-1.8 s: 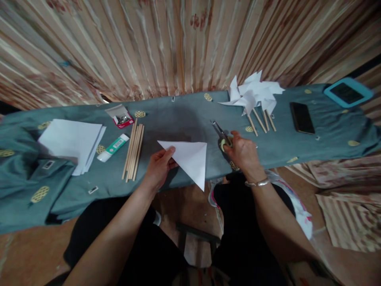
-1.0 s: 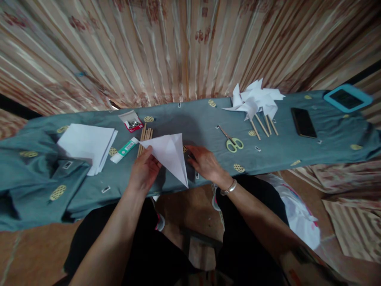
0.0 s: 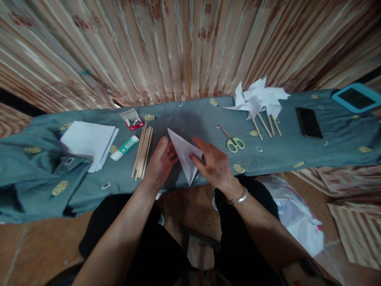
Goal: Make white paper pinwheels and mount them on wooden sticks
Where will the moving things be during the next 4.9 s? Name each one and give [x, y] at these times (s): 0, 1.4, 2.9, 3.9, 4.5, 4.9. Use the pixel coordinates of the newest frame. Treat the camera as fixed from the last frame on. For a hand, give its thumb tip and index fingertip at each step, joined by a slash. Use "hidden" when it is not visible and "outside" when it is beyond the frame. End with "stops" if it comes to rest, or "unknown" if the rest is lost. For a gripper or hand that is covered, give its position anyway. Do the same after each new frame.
creased white paper square: [186, 155] [180, 148] [149, 117] [163, 120] stops
green-handled scissors: [231, 140] [231, 140] [186, 173] [184, 170] stops
left hand: [167, 136]/[172, 138] [170, 145]/[168, 140] [136, 127]/[128, 117] [151, 125]/[146, 122] stops
right hand: [191, 155]/[189, 141] [231, 144]/[230, 139] [190, 187]/[179, 171] [183, 181]/[175, 167] [183, 178]/[176, 168] [181, 178]/[176, 168]

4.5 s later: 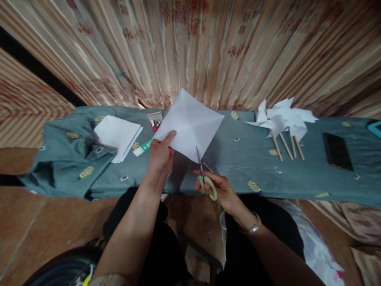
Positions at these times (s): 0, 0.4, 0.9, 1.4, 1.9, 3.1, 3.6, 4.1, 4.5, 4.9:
creased white paper square: [190, 126] [190, 126] [190, 125] [190, 126] [191, 127] [201, 134] [204, 136] stops
green-handled scissors: [203, 176] [203, 175] [203, 175] [203, 175] [204, 175] [208, 171] [210, 169] stops
left hand: [176, 130]/[173, 127] [176, 130]/[172, 125] [176, 130]/[173, 127] [176, 130]/[173, 126] [179, 130]/[175, 128] [191, 138]/[185, 135] [194, 140]/[188, 137] stops
right hand: [201, 185]/[192, 173] [199, 184]/[193, 173] [199, 183]/[193, 174] [199, 182]/[192, 174] [200, 182]/[193, 175] [206, 177]/[201, 169] [208, 174]/[203, 169] [208, 174]/[205, 180] stops

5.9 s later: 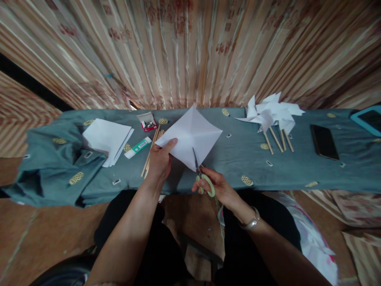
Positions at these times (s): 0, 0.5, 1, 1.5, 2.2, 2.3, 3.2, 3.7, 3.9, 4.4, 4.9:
creased white paper square: [191, 136] [184, 149] [215, 178] [210, 144] [184, 125] [184, 125] [189, 128] stops
green-handled scissors: [199, 173] [243, 165] [252, 161] [248, 143] [212, 173] [209, 174] [206, 173] stops
left hand: [180, 138]/[173, 135] [173, 149]/[169, 144] [196, 161]/[198, 161] [223, 165]/[213, 153] [169, 124]/[167, 125] [169, 124]/[168, 125] [176, 127]/[176, 127] [176, 127]/[176, 128] [176, 129]/[175, 128] stops
right hand: [196, 182]/[193, 176] [228, 179]/[227, 165] [235, 172]/[237, 162] [229, 148]/[233, 143] [205, 183]/[203, 177] [204, 185]/[201, 179] [201, 183]/[197, 179] stops

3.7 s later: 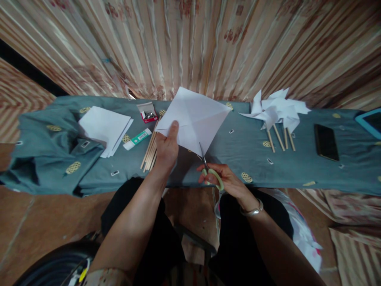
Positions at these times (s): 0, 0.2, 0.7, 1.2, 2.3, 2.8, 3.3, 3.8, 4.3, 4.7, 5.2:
creased white paper square: [192, 121] [192, 121] [192, 121] [191, 121] [192, 123] [197, 126] [196, 126] [196, 127] [200, 129] stops
left hand: [179, 120]/[178, 120] [178, 121]/[177, 120] [176, 121]/[177, 121] [175, 120]/[176, 120] [176, 121]/[178, 122] [182, 124]/[183, 125] [181, 124]/[183, 125] [181, 123]/[183, 124] [188, 127]/[189, 130] stops

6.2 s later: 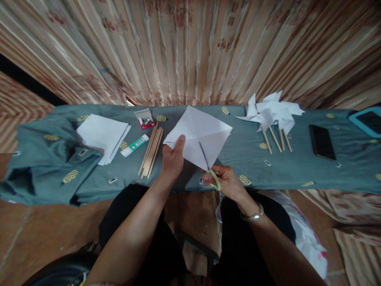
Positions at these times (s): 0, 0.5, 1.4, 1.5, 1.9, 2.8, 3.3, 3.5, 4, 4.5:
creased white paper square: [197, 137] [197, 138] [209, 155] [214, 163] [220, 161] [215, 135] [192, 130] [184, 123] [188, 123] [189, 124]
green-handled scissors: [210, 169] [210, 170] [264, 151] [257, 152] [251, 155] [247, 145] [225, 155] [213, 172] [211, 175] [211, 175]
left hand: [184, 135]/[186, 139] [185, 135]/[185, 137] [198, 146]/[196, 145] [205, 151]/[201, 150] [206, 147]/[206, 153] [212, 150]/[211, 149] [179, 133]/[179, 128] [171, 125]/[168, 119] [174, 127]/[169, 118] [176, 128]/[171, 120]
right hand: [200, 180]/[200, 175] [200, 181]/[200, 177] [257, 153]/[247, 151] [248, 157]/[242, 153] [236, 162]/[236, 156] [230, 146]/[232, 145] [214, 158]/[212, 155] [212, 178]/[200, 175] [211, 185]/[198, 181] [211, 184]/[198, 181]

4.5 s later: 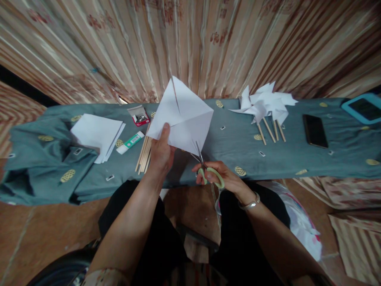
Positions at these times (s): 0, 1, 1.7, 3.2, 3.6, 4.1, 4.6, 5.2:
creased white paper square: [182, 118] [181, 120] [180, 120] [185, 123] [185, 124] [191, 127] stops
left hand: [168, 122]/[164, 115] [168, 123]/[164, 115] [167, 122]/[163, 116] [172, 124]/[168, 119] [174, 124]/[171, 122] [180, 127]/[178, 130] stops
right hand: [203, 175]/[192, 173] [198, 179]/[193, 175] [197, 178]/[194, 174] [195, 175]/[195, 172] [195, 175]/[195, 172] [197, 172]/[196, 169] [195, 173]/[197, 169] [199, 169]/[196, 170]

